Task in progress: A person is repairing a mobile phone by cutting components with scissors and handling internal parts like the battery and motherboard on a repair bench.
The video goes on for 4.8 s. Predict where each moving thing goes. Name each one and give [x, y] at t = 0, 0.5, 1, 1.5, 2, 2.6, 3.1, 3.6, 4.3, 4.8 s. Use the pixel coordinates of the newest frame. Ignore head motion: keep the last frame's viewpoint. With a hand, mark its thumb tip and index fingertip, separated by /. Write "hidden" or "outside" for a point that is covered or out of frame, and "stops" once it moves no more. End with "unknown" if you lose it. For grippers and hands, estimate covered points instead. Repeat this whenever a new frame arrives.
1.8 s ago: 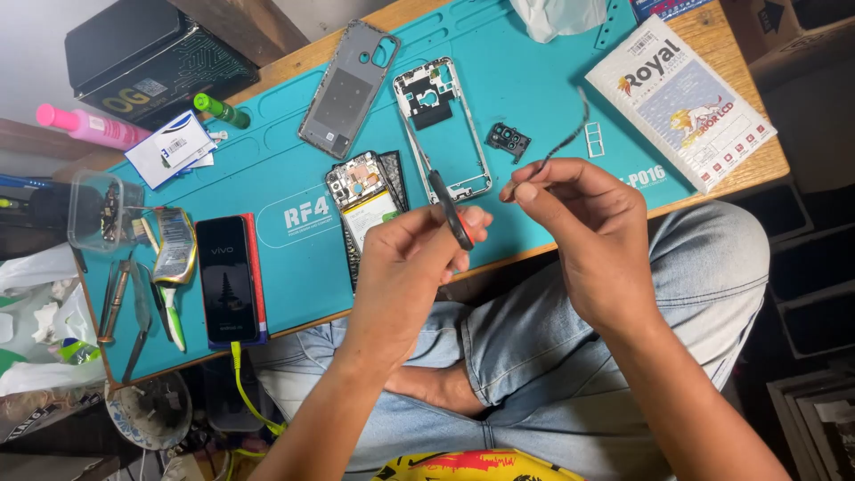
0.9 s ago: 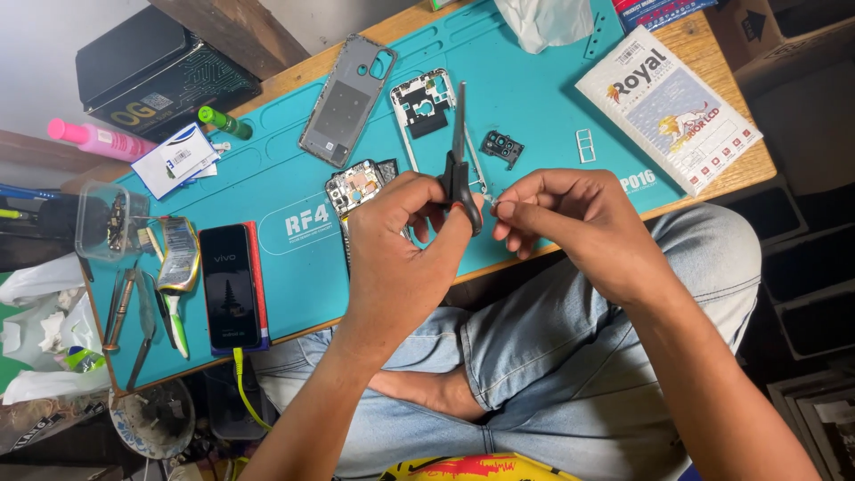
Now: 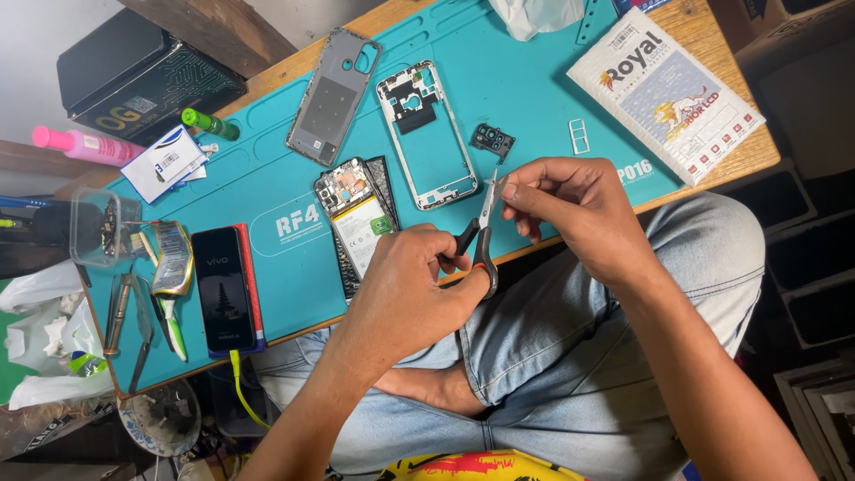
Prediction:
right hand: [507, 191]/[498, 192] [510, 192]/[501, 194] [510, 194]/[501, 196] [509, 199]/[497, 199] [511, 199]/[502, 199] [507, 207]/[502, 207] [507, 207]/[502, 209] [505, 207]/[503, 212] [509, 198]/[500, 198] [508, 194]/[499, 194]

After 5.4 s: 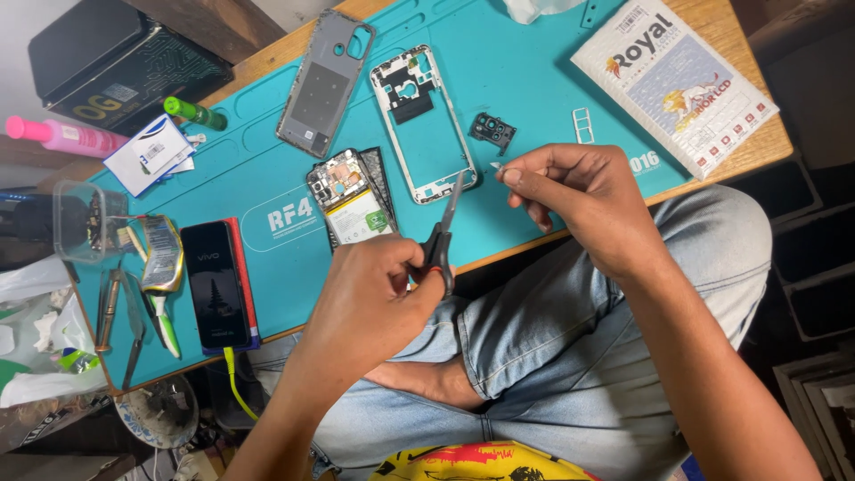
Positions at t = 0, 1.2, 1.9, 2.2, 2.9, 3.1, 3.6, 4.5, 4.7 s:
black and red scissors: [442, 234] [267, 226] stops
thin black flex cable: [498, 168] [499, 169] [484, 177] [483, 175] [511, 153] [604, 54] [572, 61] [568, 64] [566, 65]
left hand: [434, 275]/[426, 289] [247, 251]/[243, 246] [471, 184]/[479, 173] [471, 182]/[481, 176] [457, 202]/[467, 202] [462, 217]/[471, 224] [459, 214]/[469, 208] [457, 222]/[463, 227] [456, 220]/[461, 227]
right hand: [512, 177]/[503, 176] [488, 184]/[487, 172] [484, 178]/[487, 169] [485, 180]/[484, 173] [513, 155]/[514, 145] [607, 68]/[604, 70] [589, 70]/[584, 76] [582, 73]/[578, 78] [578, 76]/[571, 79]

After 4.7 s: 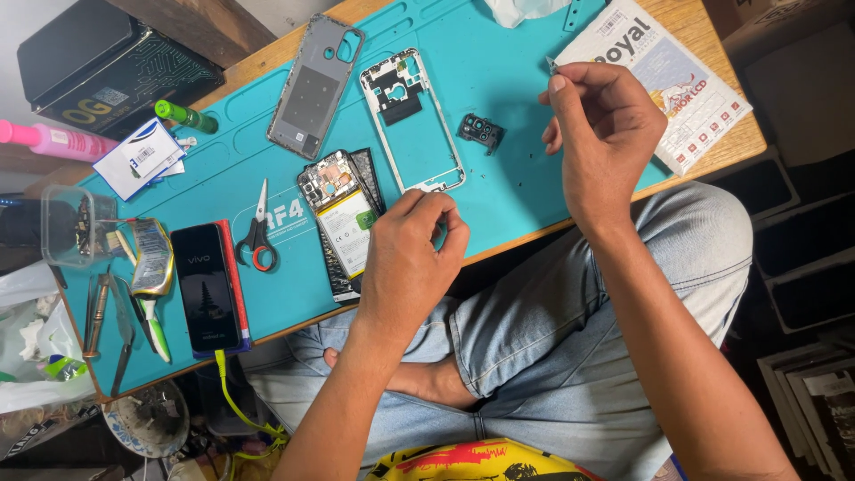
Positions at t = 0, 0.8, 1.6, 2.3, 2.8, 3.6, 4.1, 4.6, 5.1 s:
thin black flex cable: [552, 67] [548, 69] [532, 101] [516, 87] stops
yellow and silver glue tube: [151, 258] [151, 258] [151, 258] [151, 258] [151, 258] [102, 266] [379, 217] [373, 220] [395, 212]
small white glue cap: hidden hidden hidden hidden hidden [92, 327] [257, 299] [266, 278] [264, 273]
left hand: [447, 217]/[452, 224] [441, 214]/[450, 221] [266, 283]/[271, 282] [251, 317]/[256, 318] [235, 335]/[237, 335] [66, 350]/[70, 347] [222, 327]/[226, 309] [224, 279]/[247, 313] [217, 255]/[246, 317]
right hand: [561, 75]/[555, 79] [559, 75]/[559, 73] [513, 93]/[514, 81] [454, 124]/[445, 108] [268, 274]/[261, 262] [348, 213]/[341, 203] [317, 242]/[317, 204] [302, 237]/[316, 208] [309, 231]/[323, 205]

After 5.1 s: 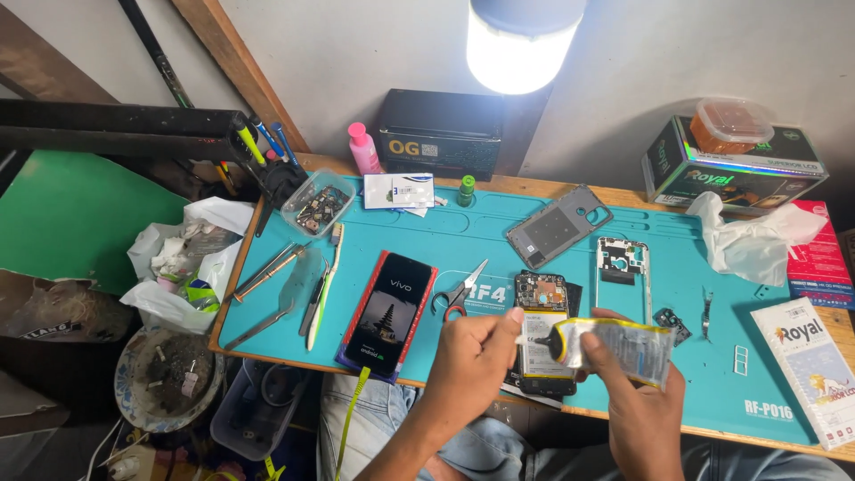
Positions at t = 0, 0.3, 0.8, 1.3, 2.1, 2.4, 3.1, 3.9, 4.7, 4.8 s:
yellow and silver glue tube: [612, 349] [644, 349] [656, 378] [742, 398] [569, 398] [569, 399] [451, 377] [439, 381] [528, 347] [525, 345]
small white glue cap: [518, 339] [489, 305] [450, 260] stops
opened phone body with battery: [544, 330] [544, 330] [544, 330] [544, 330] [544, 330] [544, 330] [544, 330] [556, 328] [553, 357] [554, 357]
left hand: [517, 311]/[504, 367] [479, 250]/[462, 250] [570, 342]/[569, 356] [462, 336]/[453, 377] [558, 419]/[536, 350] [537, 454]/[563, 441] [456, 414]/[409, 355] [435, 403]/[441, 389] [554, 358]/[555, 352] [551, 355]/[549, 350]
right hand: [590, 334]/[592, 318] [624, 342]/[632, 312] [635, 369]/[645, 336] [714, 386]/[740, 356] [571, 444]/[574, 379] [560, 429]/[569, 395] [491, 420]/[507, 370] [537, 340]/[569, 323] [556, 371]/[579, 305] [558, 372]/[578, 307]

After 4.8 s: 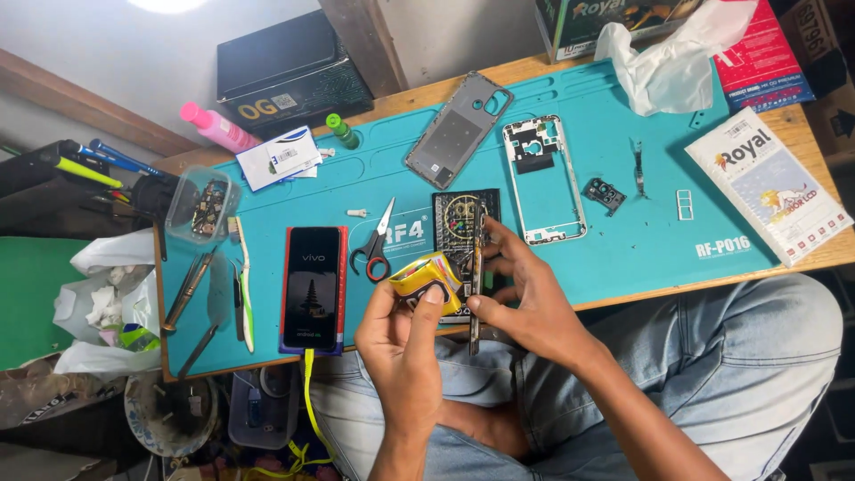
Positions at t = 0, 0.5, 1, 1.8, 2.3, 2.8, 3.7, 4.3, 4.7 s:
yellow and silver glue tube: [427, 281] [438, 280] [448, 298] [445, 297] [431, 290] [425, 289] [424, 292] [427, 300] [426, 299]
left hand: [432, 290]/[434, 283] [446, 290]/[442, 293] [460, 309]/[451, 300] [455, 306]/[448, 298] [439, 300]/[437, 303] [432, 298]/[434, 289] [433, 303]/[434, 291] [434, 313]/[434, 310] [435, 312]/[436, 311]
right hand: [469, 296]/[484, 217] [471, 299]/[481, 215] [474, 307]/[486, 220] [469, 311]/[487, 216] stops

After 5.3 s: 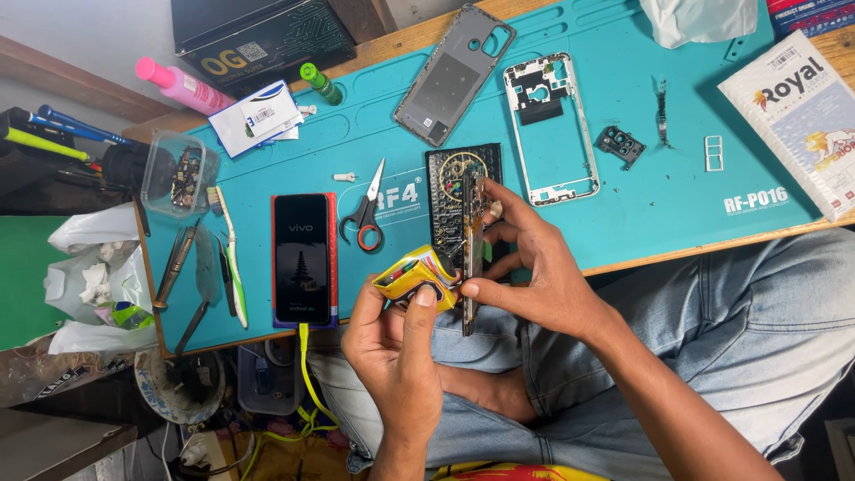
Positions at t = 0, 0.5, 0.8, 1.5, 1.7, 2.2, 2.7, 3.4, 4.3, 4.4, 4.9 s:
yellow and silver glue tube: [415, 275] [64, 432] [217, 332] [350, 289] [421, 251] [507, 219] [500, 209] [493, 218] [493, 220] [492, 222] [499, 237]
small white glue cap: [345, 176] [345, 176] [345, 176] [345, 176] [345, 176] [368, 181] [408, 189] [416, 199] [418, 203] [418, 203] [434, 214]
opened phone body with battery: [472, 250] [472, 248] [456, 219] [404, 257] stops
left hand: [424, 291]/[426, 285] [107, 428]/[98, 403] [230, 375]/[220, 376] [346, 326]/[336, 290] [412, 311]/[380, 266] [329, 167]/[323, 168] [352, 199]/[379, 207] [362, 204]/[388, 209] [357, 206]/[382, 214] [356, 209]/[384, 211] [406, 269]/[399, 225]
right hand: [461, 286]/[481, 177] [466, 268]/[479, 176] [441, 272]/[470, 155] [400, 272]/[387, 221] [454, 233]/[460, 206] [508, 198]/[506, 166] [475, 197]/[477, 165] [471, 208]/[473, 175] [470, 211]/[475, 176] [467, 214]/[472, 178] [461, 233]/[475, 203]

